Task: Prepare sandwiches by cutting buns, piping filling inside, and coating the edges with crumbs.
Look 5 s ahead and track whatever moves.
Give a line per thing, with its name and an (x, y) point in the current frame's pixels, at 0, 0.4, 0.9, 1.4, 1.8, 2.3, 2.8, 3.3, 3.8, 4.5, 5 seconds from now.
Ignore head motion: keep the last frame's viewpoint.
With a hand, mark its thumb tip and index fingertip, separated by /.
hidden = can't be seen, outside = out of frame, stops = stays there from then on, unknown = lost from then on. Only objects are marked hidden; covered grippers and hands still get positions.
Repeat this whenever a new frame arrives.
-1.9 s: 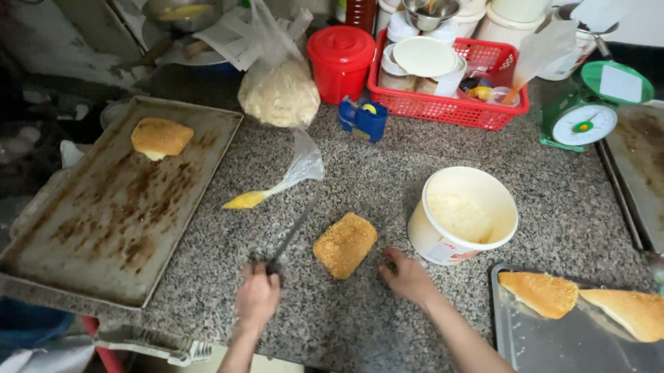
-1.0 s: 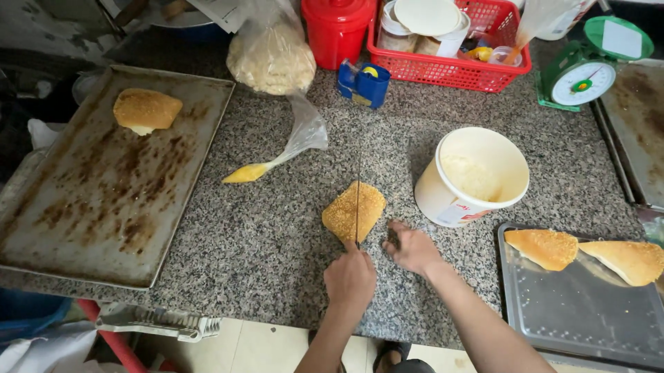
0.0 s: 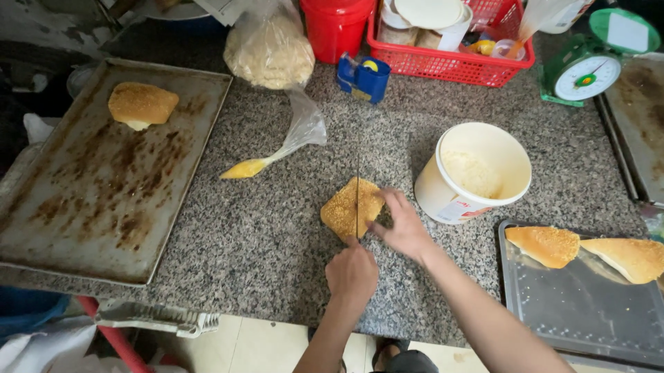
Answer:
serrated knife with black handle: (358, 205) (357, 206) (359, 206) (359, 210) (359, 213) (358, 204) (360, 216) (359, 216) (357, 219) (357, 221) (356, 237)
left hand: (364, 251)/(349, 241) (363, 249)/(349, 241) (369, 250)/(350, 240) (369, 253)/(354, 252) (367, 257)/(351, 251) (367, 247)/(350, 239) (371, 258)/(355, 257) (367, 250)/(354, 253) (368, 254)/(358, 263) (368, 251)/(360, 266) (363, 267)/(354, 272)
right hand: (366, 221)/(372, 191) (359, 232)/(358, 198) (362, 232)/(360, 201) (365, 233)/(360, 195) (362, 231)/(361, 201) stops

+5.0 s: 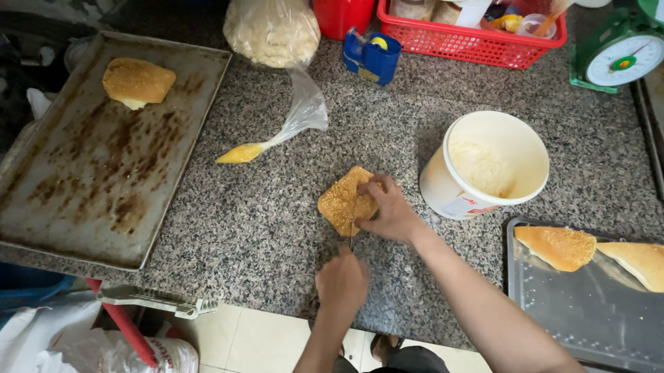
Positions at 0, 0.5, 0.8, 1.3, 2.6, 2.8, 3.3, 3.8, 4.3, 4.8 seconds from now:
serrated knife with black handle: (352, 228) (352, 210) (350, 221) (353, 213) (347, 240) (350, 224) (349, 226) (344, 243) (336, 277) (335, 280)
left hand: (357, 260)/(348, 263) (360, 247)/(351, 256) (355, 255)/(346, 259) (359, 248)/(345, 239) (359, 279)/(342, 277) (354, 256)/(348, 260) (351, 258)/(344, 262) (349, 285)/(337, 280) (342, 332)/(331, 330) (342, 326)/(323, 309)

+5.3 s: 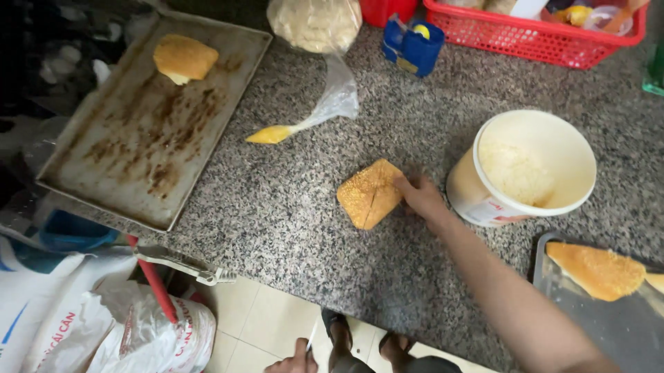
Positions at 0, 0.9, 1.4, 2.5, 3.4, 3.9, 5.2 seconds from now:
serrated knife with black handle: (313, 334) (330, 182) hidden (324, 198) stops
sesame bun half: (383, 201) (400, 165) (386, 144) (403, 157) (425, 165) (433, 152) (434, 147)
clear piping bag with yellow filling: (304, 124) (304, 124) (304, 124) (278, 84) (334, 130) (325, 147) (269, 132)
left hand: (307, 353)/(302, 344) (313, 212)/(304, 197) (365, 173)/(368, 150) (306, 88)/(307, 92) (378, 102)/(384, 152) (372, 121)/(379, 175) (305, 102)/(320, 143)
right hand: (399, 180)/(403, 185) (432, 161)/(410, 151) (412, 158)/(409, 136) (428, 170)/(417, 149) (427, 187)/(420, 146) (437, 177)/(423, 145) (460, 166)/(450, 133)

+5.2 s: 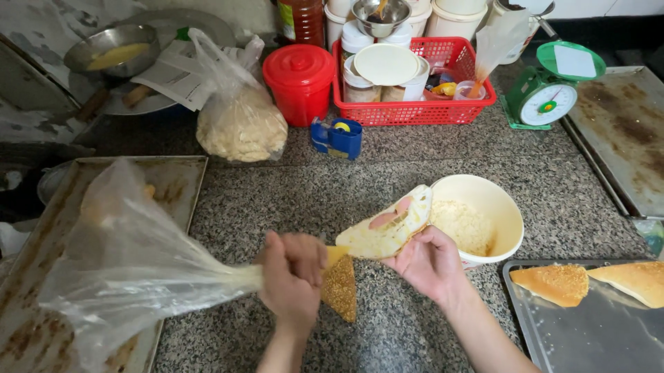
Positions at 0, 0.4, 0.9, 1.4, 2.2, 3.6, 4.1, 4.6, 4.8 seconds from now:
sesame bun half: (387, 226) (389, 223) (381, 216) (327, 216) (482, 197) (484, 208) (455, 192) (456, 203) (442, 204)
clear piping bag with yellow filling: (239, 278) (213, 218) (262, 247) stops
left hand: (269, 239)/(296, 273) (242, 195)/(261, 210) (328, 250)/(304, 208) (351, 241)/(297, 200) (477, 225)/(461, 177) (481, 225)/(469, 198) (440, 215)/(428, 153) (435, 228)/(432, 167) (421, 229)/(418, 173)
right hand: (416, 238)/(395, 209) (422, 238)/(398, 204) (413, 233)/(381, 206) (376, 259)/(360, 243) (536, 253)/(513, 244) (558, 219)/(539, 214) (518, 196)/(507, 183) (496, 196)/(488, 192) (524, 172)/(523, 168)

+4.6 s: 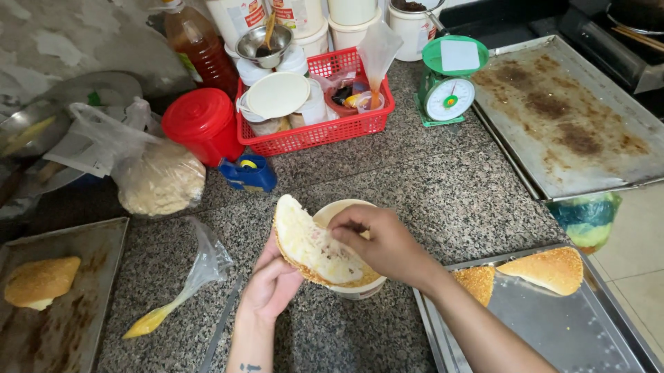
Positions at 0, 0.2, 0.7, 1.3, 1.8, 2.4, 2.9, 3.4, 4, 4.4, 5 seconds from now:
sesame bun half: (313, 245) (302, 247) (303, 255) (307, 264) (326, 269) (468, 281) (481, 332) stops
left hand: (295, 274)/(294, 209) (285, 276)/(282, 218) (287, 283)/(283, 224) (288, 297)/(289, 232) (308, 304)/(304, 231) (464, 320)/(434, 266) (454, 351)/(467, 350) (448, 342)/(467, 348) (395, 338)/(402, 345) (239, 321)/(244, 306) (275, 306)/(262, 303)
right hand: (337, 237)/(330, 234) (361, 209)/(357, 205) (343, 238)/(339, 235) (340, 274)/(340, 273) (382, 260)/(379, 250) (502, 324)/(498, 295) (513, 346)/(512, 338) (504, 338)/(507, 339) (509, 291)/(514, 308) (339, 320)/(333, 305) (298, 324)/(298, 314)

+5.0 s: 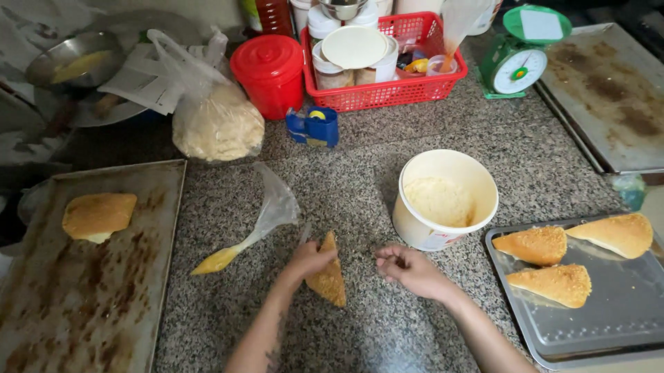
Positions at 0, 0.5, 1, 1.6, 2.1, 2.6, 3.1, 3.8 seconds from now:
sesame bun half: (328, 274) (308, 250) (323, 223) (341, 224) (345, 239) (357, 233) (360, 228) (362, 223)
clear piping bag with yellow filling: (249, 240) (249, 240) (249, 240) (231, 233) (207, 219) (266, 253) (263, 259) (226, 257)
left hand: (346, 251)/(323, 251) (300, 259)/(291, 220) (309, 269)/(290, 225) (222, 244)/(227, 244) (222, 183)/(260, 223) (296, 214)/(322, 249) (297, 222)/(317, 258) (260, 214)/(284, 249)
right hand: (382, 265)/(377, 258) (356, 258)/(353, 245) (346, 227)/(329, 213) (363, 231)/(351, 212) (368, 250)/(354, 212) (363, 259)/(345, 223) (368, 254)/(348, 216) (386, 242)/(365, 205)

